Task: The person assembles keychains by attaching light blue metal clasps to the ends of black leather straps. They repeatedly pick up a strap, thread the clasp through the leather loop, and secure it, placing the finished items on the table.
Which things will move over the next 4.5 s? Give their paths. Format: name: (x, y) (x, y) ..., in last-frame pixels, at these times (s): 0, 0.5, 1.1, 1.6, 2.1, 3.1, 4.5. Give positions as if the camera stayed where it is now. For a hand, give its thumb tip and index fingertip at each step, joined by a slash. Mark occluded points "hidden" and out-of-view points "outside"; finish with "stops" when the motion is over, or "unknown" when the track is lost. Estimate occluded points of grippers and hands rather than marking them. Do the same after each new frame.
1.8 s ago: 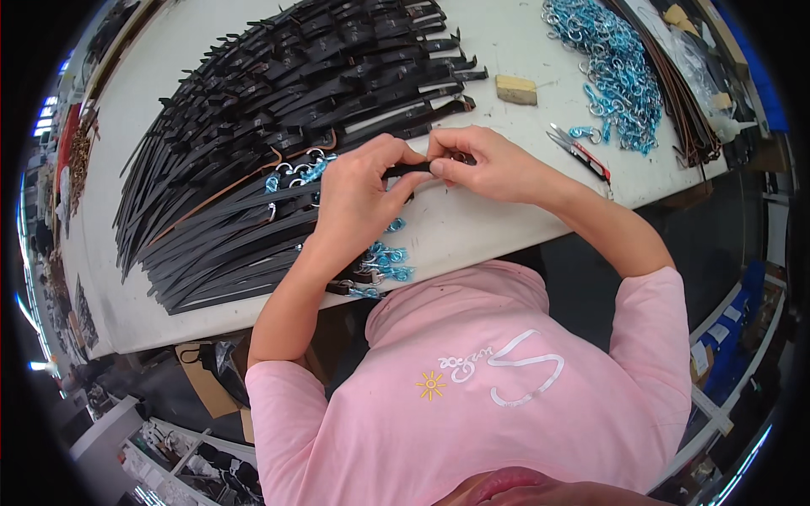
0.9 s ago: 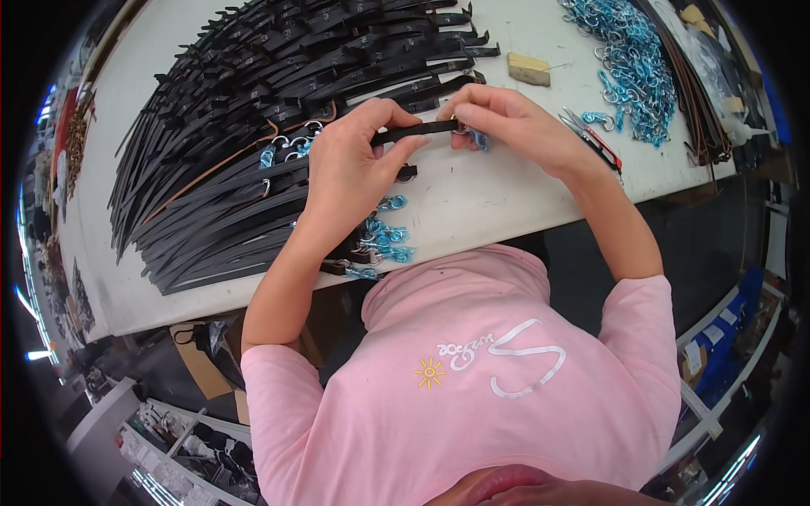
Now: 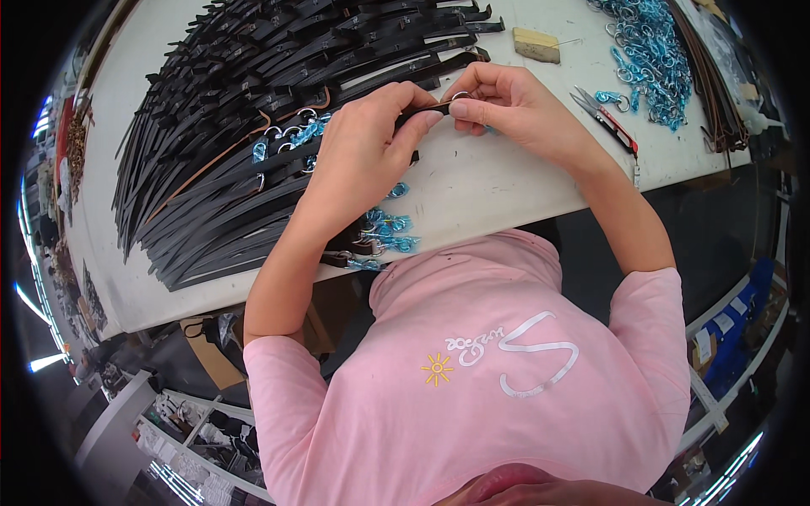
black leather strap: (294, 156) (289, 158) (279, 165) (187, 194) (215, 195) hidden hidden
light blue metal clasp: (473, 111) (483, 117) (479, 129) (283, 149) (296, 126) hidden hidden
left hand: (431, 117)/(424, 106) (433, 128)/(429, 114) (421, 137)/(412, 120) (133, 210)/(144, 244) (195, 193)/(193, 206) (229, 209)/(223, 188) unknown
right hand: (453, 109)/(449, 107) (453, 105)/(454, 110) (438, 118)/(443, 127) (265, 140)/(282, 138) (308, 122)/(329, 131) outside (598, 3)/outside

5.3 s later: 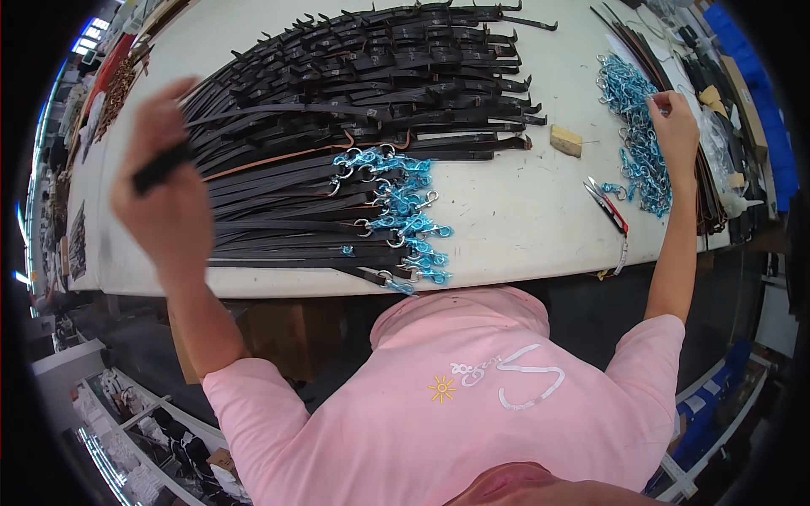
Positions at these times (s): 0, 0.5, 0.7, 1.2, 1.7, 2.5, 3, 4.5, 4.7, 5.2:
black leather strap: (171, 159) (380, 171) (416, 179) (418, 180) (424, 187) (321, 200) (325, 201) (322, 172) (326, 176) (333, 189)
light blue metal clasp: (661, 108) (516, 160) (466, 191) (470, 193) (468, 184) (485, 180) (484, 180) (468, 159) (470, 168) hidden
left hand: (162, 130)/(184, 103) (400, 171)/(415, 178) (440, 171)/(443, 177) (456, 171)/(448, 190) (455, 191)/(458, 173) (437, 188)/(453, 168) (454, 195)/(459, 161) (446, 173)/(451, 142) (456, 183)/(462, 148) (450, 194)/(456, 173)
right hand: (649, 94)/(654, 95) (529, 143)/(511, 148) (468, 173)/(451, 169) (509, 200)/(509, 178) (482, 193)/(474, 182) (496, 187)/(497, 168) (487, 188)/(488, 158) (476, 152)/(467, 147) (478, 159)/(465, 160) (483, 184)/(473, 188)

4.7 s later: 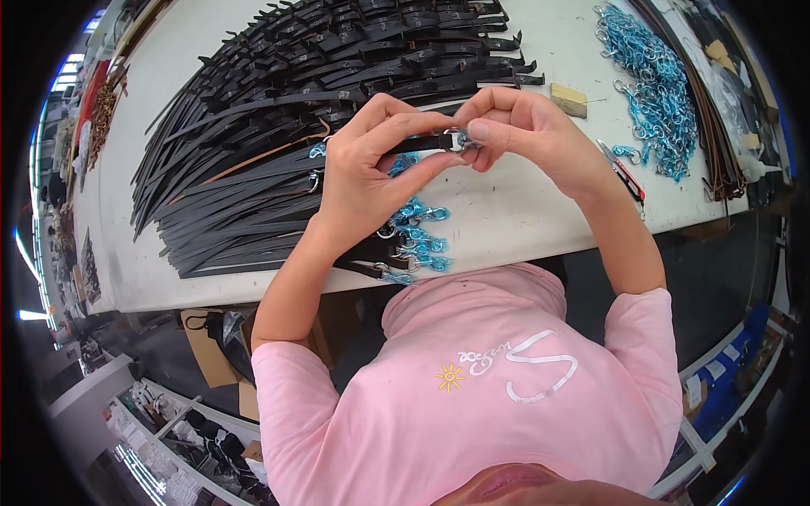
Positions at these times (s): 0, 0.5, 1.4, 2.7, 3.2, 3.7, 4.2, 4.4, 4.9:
black leather strap: (304, 168) (316, 179) (321, 176) (319, 177) (328, 180) (353, 183) (355, 185) (354, 185) (345, 188)
light blue metal clasp: (463, 140) hidden hidden (489, 149) (495, 154) (530, 162) (520, 161) (516, 161) (508, 165)
left hand: (450, 159)/(451, 119) (445, 170)/(449, 147) (443, 162)/(445, 144) (450, 165)/(453, 148) (464, 171)/(461, 152) (481, 182)/(478, 164) (481, 181)/(478, 163) (482, 183)/(478, 163) (479, 182)/(474, 169)
right hand: (470, 131)/(457, 132) (480, 158)/(470, 161) (472, 154)/(468, 161) (481, 154)/(470, 158) (482, 162)/(479, 166) (501, 169)/(498, 173) (498, 168)/(494, 172) (498, 171)/(496, 175) (497, 177)/(500, 178)

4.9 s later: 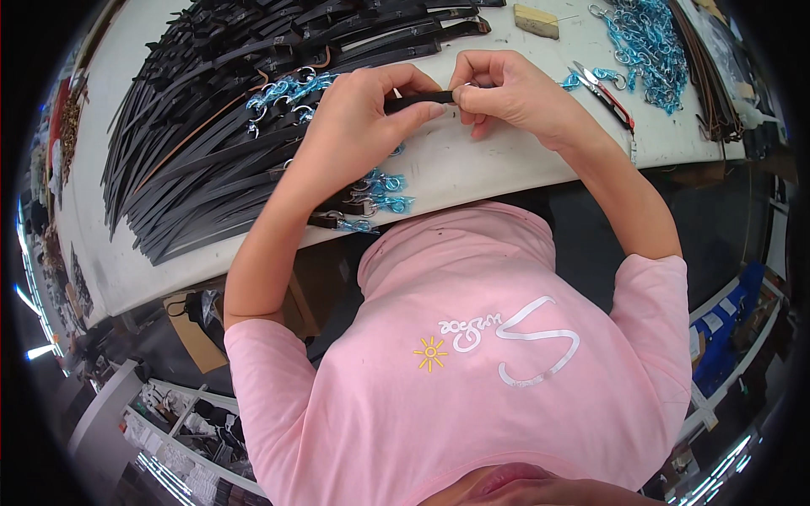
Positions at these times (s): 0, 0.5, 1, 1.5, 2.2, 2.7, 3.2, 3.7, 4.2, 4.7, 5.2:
black leather strap: (286, 137) (275, 151) (277, 155) (291, 142) (284, 150) (278, 152) (335, 140) (342, 141) (342, 141) (274, 151) (233, 138)
light blue metal clasp: (468, 89) hidden hidden hidden hidden hidden hidden hidden hidden hidden (372, 76)
left hand: (436, 110)/(430, 98) (444, 89)/(437, 97) (438, 88)/(432, 95) (431, 111)/(433, 93) (436, 130)/(427, 111) (422, 120)/(415, 102) (426, 105)/(426, 114) (430, 108)/(423, 116) (429, 111)/(425, 116) (420, 125)/(411, 111) (197, 136)/(190, 158)
right hand: (456, 103)/(461, 105) (455, 89)/(461, 98) (455, 89)/(455, 98) (467, 93)/(454, 98) (451, 112)/(456, 122) (446, 105)/(452, 115) (444, 109)/(450, 121) (444, 108)/(453, 120) (442, 107)/(456, 121) (434, 117)/(450, 124) (347, 102)/(344, 101)

